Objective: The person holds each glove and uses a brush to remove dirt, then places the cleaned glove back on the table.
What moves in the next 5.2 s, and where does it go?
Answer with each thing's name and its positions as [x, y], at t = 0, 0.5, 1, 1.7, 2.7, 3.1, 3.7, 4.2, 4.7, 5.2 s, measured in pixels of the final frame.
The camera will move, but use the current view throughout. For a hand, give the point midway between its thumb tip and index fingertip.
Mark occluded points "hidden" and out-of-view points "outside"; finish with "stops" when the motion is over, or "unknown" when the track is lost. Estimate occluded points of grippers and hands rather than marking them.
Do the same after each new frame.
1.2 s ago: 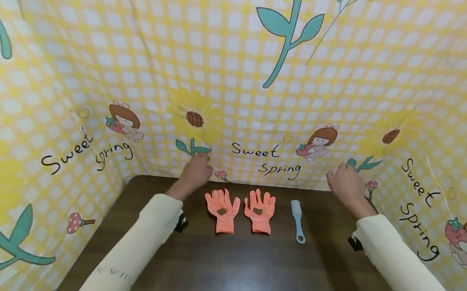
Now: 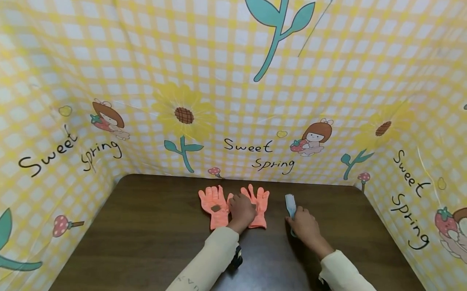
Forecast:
orange knit glove: [257, 207] [258, 206] [258, 206] [261, 207] [261, 207] [262, 201] [266, 198] [267, 194] [261, 194] [265, 194]
light blue brush: [293, 213] [293, 214] [294, 213] [294, 212] [295, 211] [299, 208] [296, 196] [276, 201] [281, 201] [274, 197]
small brown dirt patch: hidden hidden hidden hidden hidden [258, 197] [263, 191] [264, 188] [264, 186] hidden
left hand: [242, 202] [246, 206] [247, 207] [250, 207] [248, 207] [253, 198] [255, 193] [254, 190] [244, 184] [255, 186]
right hand: [284, 216] [287, 215] [286, 217] [288, 217] [289, 216] [292, 215] [287, 199] [267, 203] [273, 203] [267, 200]

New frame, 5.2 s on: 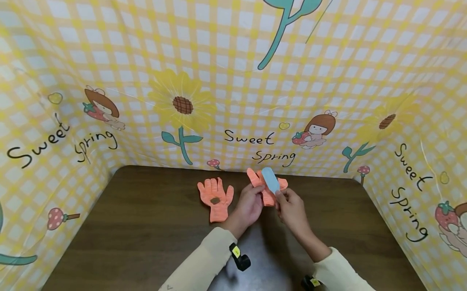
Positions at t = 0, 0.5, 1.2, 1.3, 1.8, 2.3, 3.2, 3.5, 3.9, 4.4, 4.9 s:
light blue brush: [276, 191] [279, 193] [276, 191] [277, 191] [286, 192] [278, 191] [280, 192] [275, 191] [284, 187] [289, 184] [276, 186]
right hand: [268, 193] [271, 196] [268, 194] [269, 194] [277, 195] [270, 194] [274, 194] [269, 194] [276, 190] [279, 186] [269, 189]

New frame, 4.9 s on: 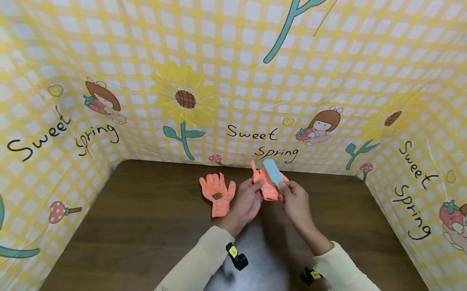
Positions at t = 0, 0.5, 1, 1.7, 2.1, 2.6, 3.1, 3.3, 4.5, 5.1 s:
light blue brush: [279, 183] [285, 182] [300, 177] [283, 180] [294, 178] [274, 183] [291, 178] [293, 177] [301, 175] [281, 181]
right hand: [272, 186] [277, 185] [290, 179] [276, 183] [286, 181] [269, 187] [284, 181] [283, 180] [290, 178] [273, 185]

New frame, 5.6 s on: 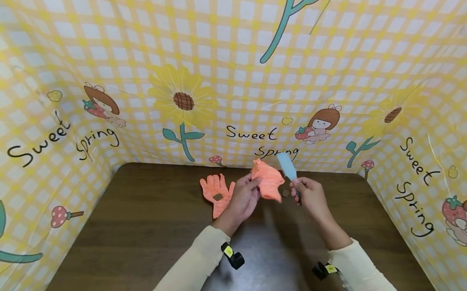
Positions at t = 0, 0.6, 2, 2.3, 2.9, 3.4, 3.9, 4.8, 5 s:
light blue brush: [293, 177] [281, 180] [281, 182] [283, 182] [300, 178] [282, 181] [285, 181] stops
right hand: [283, 181] [274, 184] [275, 187] [275, 187] [289, 182] [275, 187] [279, 185] stops

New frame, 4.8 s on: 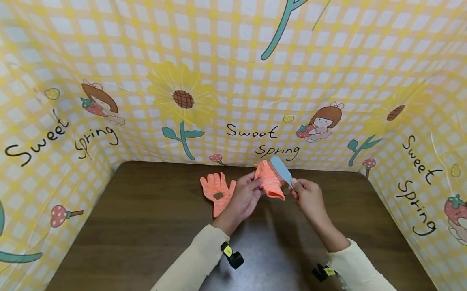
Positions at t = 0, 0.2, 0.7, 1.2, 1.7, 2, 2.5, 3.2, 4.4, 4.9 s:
orange knit glove: [269, 179] [269, 179] [261, 174] [267, 178] [269, 179] [264, 176] [270, 180] [268, 180] [290, 174] [281, 188]
light blue brush: [289, 180] [289, 180] [300, 179] [282, 181] [288, 180] [305, 176] [285, 181] [296, 179] hidden hidden
left hand: [256, 172] [255, 172] [248, 168] [255, 169] [255, 170] [251, 169] [258, 169] [254, 171] [286, 190] [266, 183]
right hand: [282, 184] [282, 184] [291, 182] [276, 185] [282, 184] [295, 179] [279, 185] [289, 183] [285, 158] unknown

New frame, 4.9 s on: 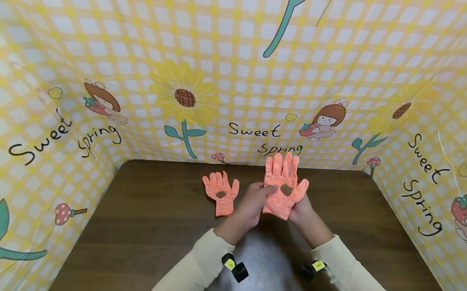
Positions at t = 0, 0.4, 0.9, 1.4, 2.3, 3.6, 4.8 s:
orange knit glove: [283, 188] [278, 192] [267, 186] stops
light blue brush: hidden hidden [303, 181] [279, 194] [288, 192] [287, 192] [282, 192]
left hand: [268, 183] [270, 182] [256, 175] [254, 170] stops

